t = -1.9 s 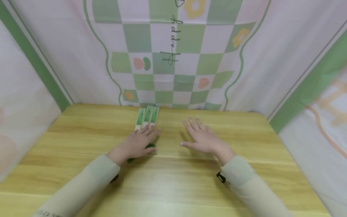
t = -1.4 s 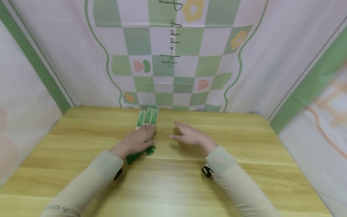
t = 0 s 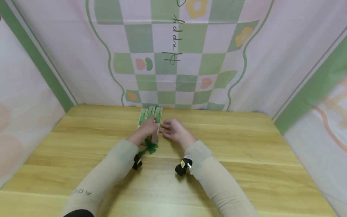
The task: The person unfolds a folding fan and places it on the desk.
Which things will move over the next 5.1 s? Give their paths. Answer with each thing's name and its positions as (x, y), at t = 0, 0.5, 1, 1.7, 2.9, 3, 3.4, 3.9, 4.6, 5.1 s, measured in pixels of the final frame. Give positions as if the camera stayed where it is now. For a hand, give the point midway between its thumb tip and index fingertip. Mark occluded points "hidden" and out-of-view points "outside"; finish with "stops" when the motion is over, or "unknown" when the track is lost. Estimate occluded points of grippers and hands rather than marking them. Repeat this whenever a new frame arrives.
green bamboo folding fan: (157, 124) (159, 125) (160, 126) (166, 128) (177, 132) (176, 131) (176, 132) (178, 132) (182, 129) (181, 129)
left hand: (163, 121) (163, 123) (166, 127) (172, 128) (184, 133) (183, 134) (182, 132) (184, 133) (186, 130) (186, 131)
right hand: (172, 122) (172, 122) (174, 123) (176, 127) (186, 131) (186, 130) (185, 132) (188, 133) (191, 131) (190, 131)

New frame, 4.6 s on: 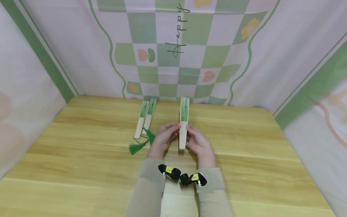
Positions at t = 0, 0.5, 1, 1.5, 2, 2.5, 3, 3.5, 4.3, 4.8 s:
green bamboo folding fan: (184, 123) (183, 123) (182, 123) (181, 121) (181, 119) (181, 116) (182, 115) (182, 115) (184, 113) (185, 111)
left hand: (188, 124) (187, 125) (186, 126) (185, 126) (182, 126) (181, 125) (179, 125) (176, 124) stops
right hand: (192, 125) (192, 125) (192, 125) (192, 125) (196, 124) (199, 123) (202, 122) (204, 122) (207, 122) (210, 122)

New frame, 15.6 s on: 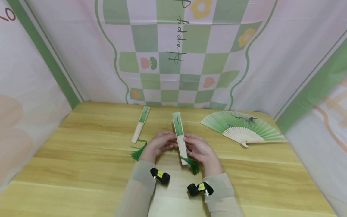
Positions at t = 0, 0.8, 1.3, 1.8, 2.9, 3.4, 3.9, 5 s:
green bamboo folding fan with tassel: (180, 137) (181, 134) (181, 133) (180, 131) (181, 128) stops
left hand: (185, 137) (186, 133) (184, 133) (183, 132) (180, 131) (178, 129) (177, 130) (173, 129)
right hand: (189, 137) (189, 134) (189, 134) (191, 133) (197, 131) (197, 130) (198, 132) (203, 130)

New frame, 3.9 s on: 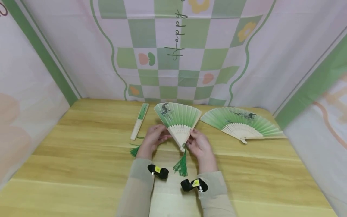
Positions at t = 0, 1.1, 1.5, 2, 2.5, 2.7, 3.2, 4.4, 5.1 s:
green bamboo folding fan with tassel: (179, 124) (181, 122) (180, 120) (181, 117) (182, 118) (182, 115) (182, 112) (180, 129) (187, 135)
left hand: (176, 127) (172, 126) (171, 125) (169, 123) (167, 121) (165, 121) (164, 121) (161, 136) (153, 140)
right hand: (197, 129) (202, 127) (204, 126) (206, 124) (214, 125) (216, 126) (216, 127) (219, 141) (227, 144)

